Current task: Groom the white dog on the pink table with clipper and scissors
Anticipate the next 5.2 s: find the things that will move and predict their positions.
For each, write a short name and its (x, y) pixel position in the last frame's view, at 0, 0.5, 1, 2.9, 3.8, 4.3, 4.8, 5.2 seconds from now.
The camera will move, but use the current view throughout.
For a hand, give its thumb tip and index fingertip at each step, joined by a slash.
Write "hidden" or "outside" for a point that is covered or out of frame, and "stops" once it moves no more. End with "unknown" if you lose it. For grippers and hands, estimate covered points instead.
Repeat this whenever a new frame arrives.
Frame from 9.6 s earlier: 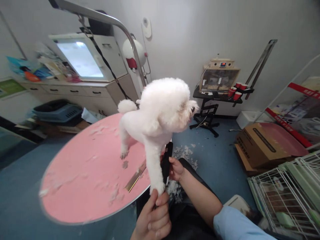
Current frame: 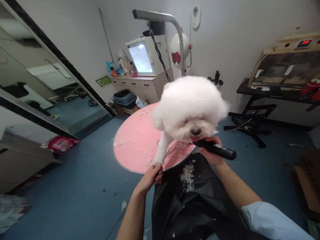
black electric hair clipper: (215, 149) (210, 129) (198, 118) (188, 137) (185, 151) (181, 147) (183, 137) (182, 129)
fluffy white dog: (185, 113) (184, 104) (177, 101) (174, 102) (169, 101) (175, 100) (178, 98) (179, 95)
left hand: (161, 160)/(158, 172) (186, 124)/(181, 117) (173, 111)/(173, 112) (169, 109)/(166, 106) (163, 116)/(162, 108) (169, 113)/(168, 119) (176, 110)/(176, 116) (183, 106)/(181, 113)
right hand: (196, 146)/(202, 139) (195, 132)/(200, 127) (189, 125)/(192, 120) (183, 139)/(184, 132) (180, 143)/(177, 144) (175, 146)/(174, 142) (176, 137)/(178, 128) (174, 132)/(177, 123)

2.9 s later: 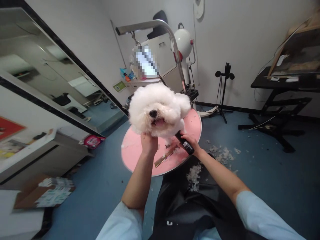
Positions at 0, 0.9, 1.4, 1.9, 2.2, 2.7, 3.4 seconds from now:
black electric hair clipper: (185, 143) (181, 158) (177, 154) (174, 146) (173, 139) (169, 150) (173, 151)
fluffy white dog: (161, 113) (159, 111) (164, 109) (166, 108) (166, 106) (161, 108) (161, 109)
left hand: (153, 122)/(155, 117) (151, 127)/(151, 119) (158, 124)/(158, 129) (165, 120)/(165, 126) (172, 116)/(168, 124) (171, 118)/(167, 127) (163, 121)/(161, 130)
right hand: (180, 145)/(181, 139) (176, 149)/(174, 150) (172, 152)/(171, 149) (168, 146)/(170, 138) (166, 141)/(169, 132) (167, 151)/(167, 144) (171, 152)/(170, 148)

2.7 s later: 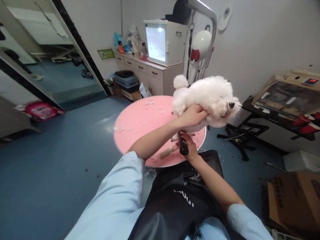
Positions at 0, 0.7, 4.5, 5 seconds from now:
black electric hair clipper: (183, 143) (183, 145) (191, 100) (186, 114)
fluffy white dog: (201, 102) (198, 103) (164, 110) (159, 113)
left hand: (205, 114)/(203, 121) (193, 115)/(193, 123) (184, 141)/(180, 147) (179, 148)/(177, 152)
right hand: (179, 144)/(183, 137) (179, 146)/(180, 142) (186, 101)/(186, 102) (179, 115)/(182, 112)

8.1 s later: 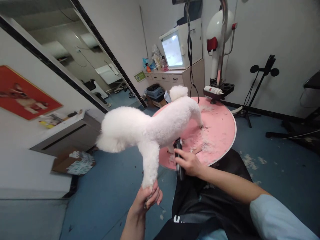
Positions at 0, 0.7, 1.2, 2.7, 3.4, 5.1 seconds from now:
black electric hair clipper: (179, 160) (185, 151) (191, 141) (190, 129) (182, 143) (173, 141)
fluffy white dog: (153, 129) (153, 129) (152, 128) (151, 129) (153, 128) (144, 139)
left hand: (151, 188)/(152, 193) (152, 187)/(153, 194) (153, 184)/(156, 192) (158, 183)/(158, 193) (159, 189)/(160, 197) (168, 195)/(164, 197)
right hand: (178, 160)/(173, 159) (182, 148)/(180, 149) (189, 140)/(187, 141) (193, 131)/(188, 131) (179, 149)/(180, 141) (172, 138)/(170, 144)

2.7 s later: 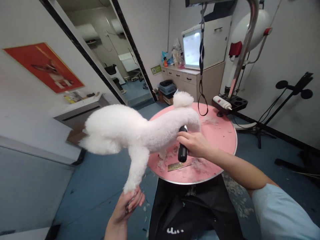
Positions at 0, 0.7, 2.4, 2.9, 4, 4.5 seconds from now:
black electric hair clipper: (182, 144) (169, 159) (161, 153) (156, 160) (157, 167) (162, 156)
fluffy white dog: (145, 133) (147, 133) (136, 141) (134, 141) (140, 141) (139, 144)
left hand: (135, 191)/(134, 200) (134, 199)/(133, 206) (143, 204)/(140, 205) (140, 208)/(140, 210) (145, 198)/(147, 191) (142, 209)/(144, 202)
right hand: (184, 148)/(180, 146) (163, 165)/(167, 156) (159, 151)/(158, 154) (156, 156)/(156, 158) (156, 170)/(158, 164) (153, 160)/(162, 152)

